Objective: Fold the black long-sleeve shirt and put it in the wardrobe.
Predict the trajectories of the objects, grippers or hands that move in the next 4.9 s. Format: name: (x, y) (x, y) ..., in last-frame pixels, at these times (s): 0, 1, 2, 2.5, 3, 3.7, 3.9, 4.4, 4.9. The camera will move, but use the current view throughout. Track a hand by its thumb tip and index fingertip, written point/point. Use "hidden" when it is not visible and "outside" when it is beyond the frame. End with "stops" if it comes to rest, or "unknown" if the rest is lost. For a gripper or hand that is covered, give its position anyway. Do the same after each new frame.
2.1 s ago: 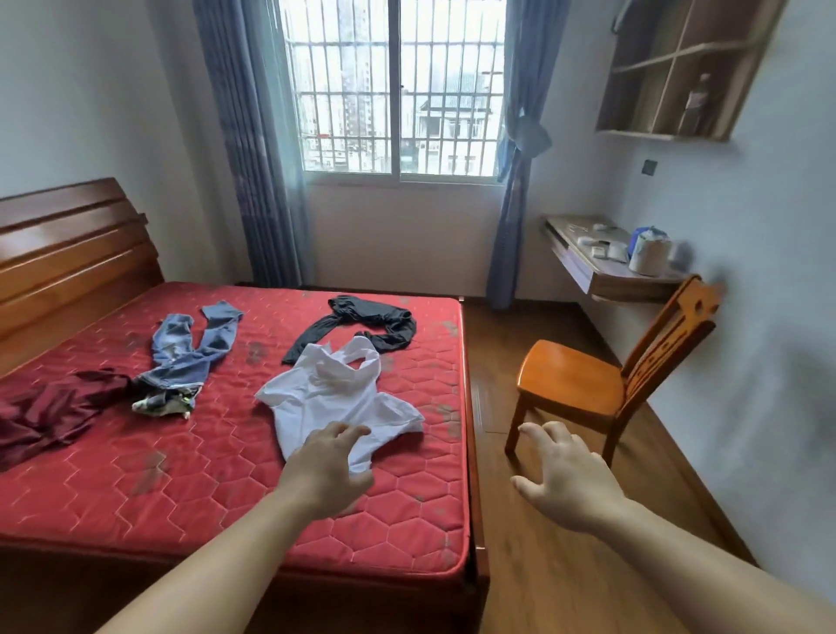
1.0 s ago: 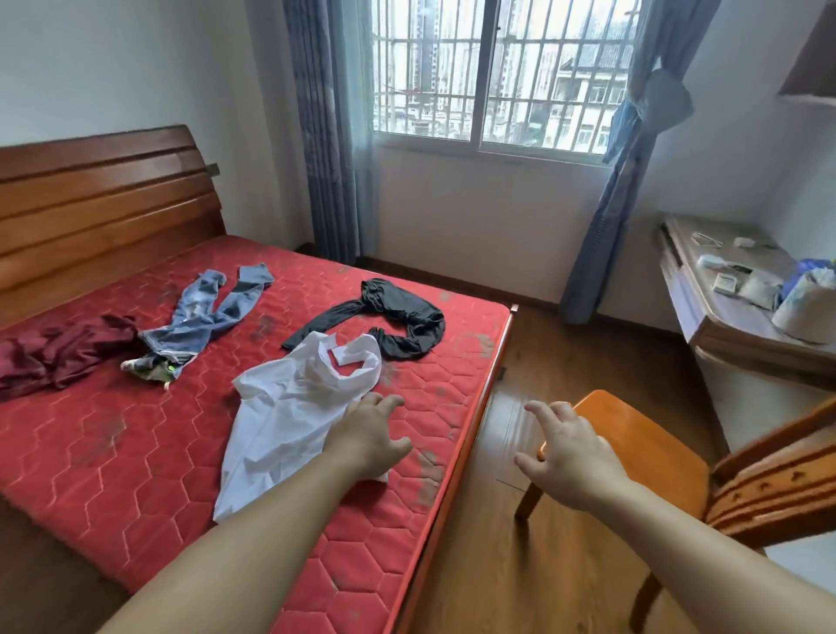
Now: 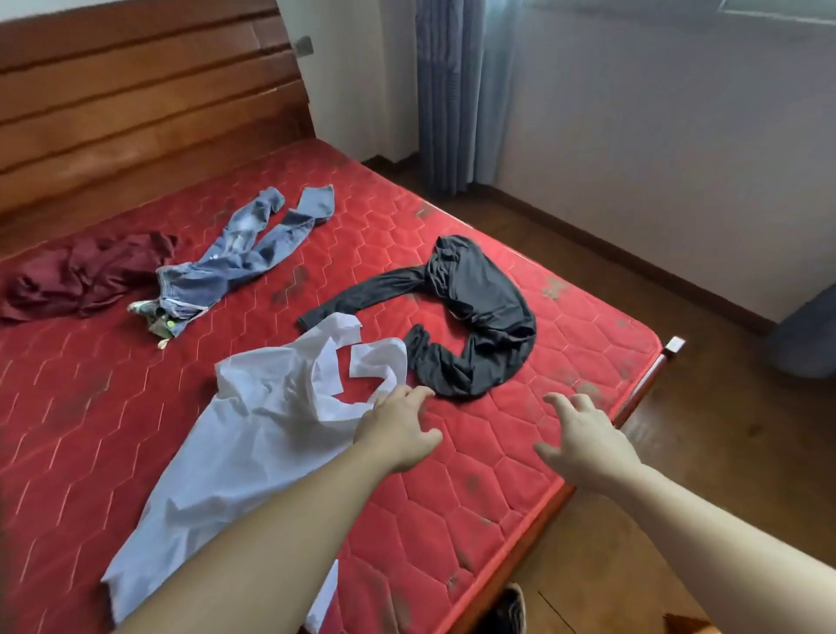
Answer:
black long-sleeve shirt: (486, 303) (475, 339) (450, 483) outside outside outside outside outside (15, 247)
left hand: (437, 429)/(434, 391) (445, 383)/(441, 399) outside unknown
right hand: (532, 439)/(544, 393) (449, 427)/(455, 434) (421, 440)/(390, 433) unknown

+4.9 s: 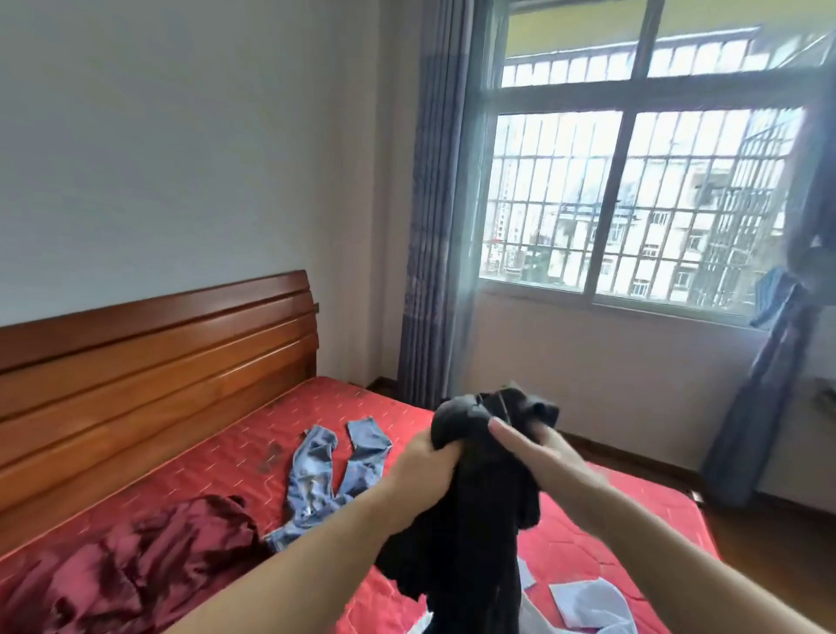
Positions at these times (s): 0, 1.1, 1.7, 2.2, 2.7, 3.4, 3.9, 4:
black long-sleeve shirt: (473, 510) (534, 488) (522, 523) (580, 514) (561, 521) (531, 595) (502, 591) (481, 585)
left hand: (464, 438)/(476, 436) (513, 400)/(519, 404) (559, 469)/(564, 424) (534, 417)/(550, 418) (528, 371)/(533, 391) (420, 401)/(434, 406) (530, 392)/(553, 401) (519, 396)/(531, 401)
right hand: (485, 420)/(483, 424) (577, 330)/(548, 352) (651, 364)/(614, 365) (669, 352)/(635, 339) (681, 469)/(660, 454) (628, 466)/(705, 497) (511, 465)/(524, 466) (523, 439)/(535, 455)

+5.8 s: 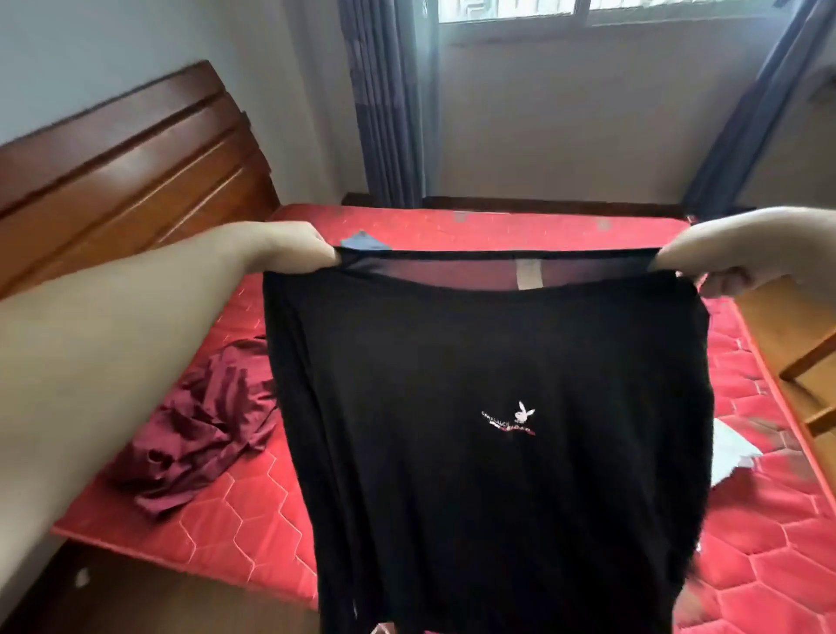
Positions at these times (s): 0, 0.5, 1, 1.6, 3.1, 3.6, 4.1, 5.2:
black long-sleeve shirt: (496, 444) (447, 200) (458, 248) (454, 452) (443, 412) hidden hidden (427, 424)

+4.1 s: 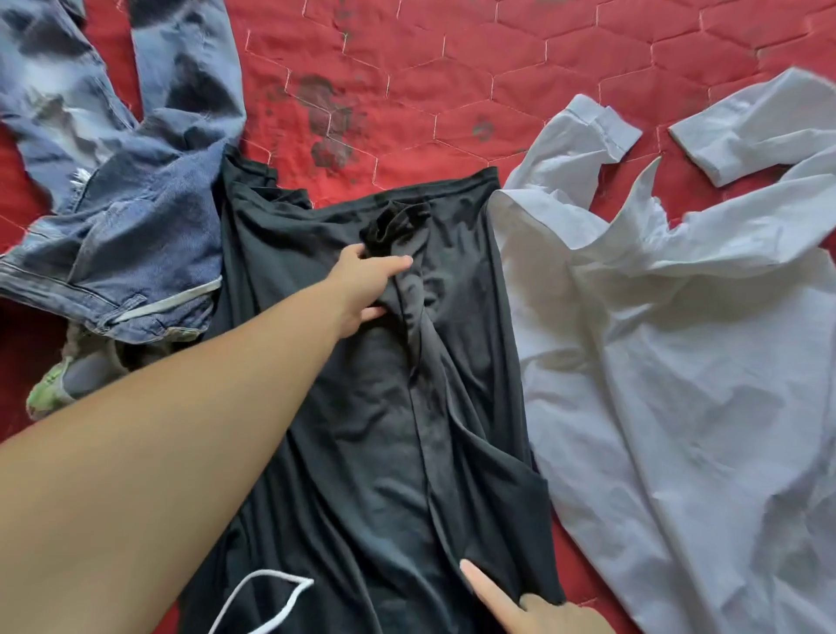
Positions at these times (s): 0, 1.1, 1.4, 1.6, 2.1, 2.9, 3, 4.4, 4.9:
black long-sleeve shirt: hidden (315, 484) (324, 480) (317, 482) (333, 464) (375, 480) (373, 495) outside outside

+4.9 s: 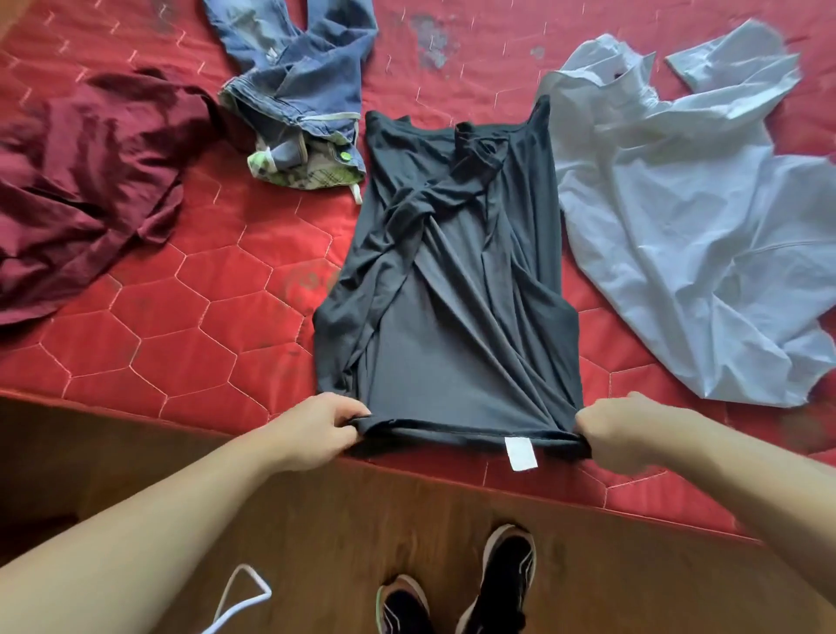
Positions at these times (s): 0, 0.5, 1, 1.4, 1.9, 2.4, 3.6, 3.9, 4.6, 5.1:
black long-sleeve shirt: (451, 288) (465, 249) (454, 211) (456, 212) (461, 132) (449, 8) (405, 316) (330, 292) (299, 321) (308, 316)
left hand: (359, 438)/(374, 444) (370, 194)/(384, 192) (422, 211)/(416, 195) (362, 298)/(387, 265) (245, 87)/(285, 102) outside (425, 386)/(421, 353) (333, 269)/(367, 283) (248, 369)/(245, 359) (246, 381)/(231, 369)
right hand: (604, 437)/(603, 455) (587, 216)/(573, 214) (498, 194)/(493, 163) (558, 296)/(533, 268) (694, 57)/(658, 77) outside (520, 360)/(531, 379) (381, 309)/(387, 292) (310, 309)/(309, 297) (347, 364)/(361, 367)

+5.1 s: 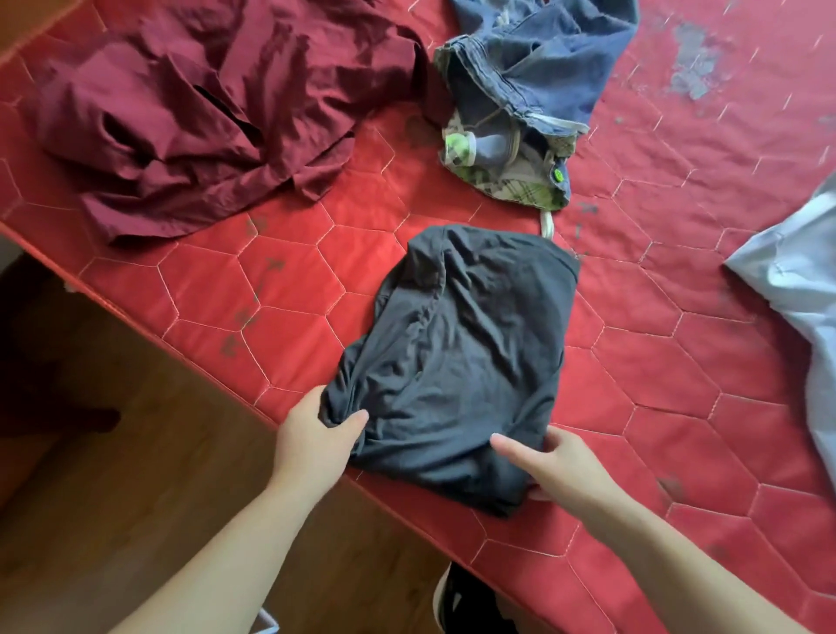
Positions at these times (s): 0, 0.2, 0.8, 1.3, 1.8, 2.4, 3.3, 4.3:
black long-sleeve shirt: (460, 363) (465, 363) (713, 308) outside (630, 423) (709, 439) (658, 375) (651, 388)
left hand: (365, 412)/(352, 389) (388, 424)/(362, 408) (512, 204)/(539, 205) outside (516, 503)/(515, 485) (615, 377)/(609, 358) (604, 383)/(606, 334) (638, 351)/(568, 367)
right hand: (489, 445)/(499, 450) (488, 465)/(483, 463) outside outside (669, 566)/(660, 563) (808, 499)/(768, 496) (714, 448)/(741, 422) (698, 386)/(694, 390)

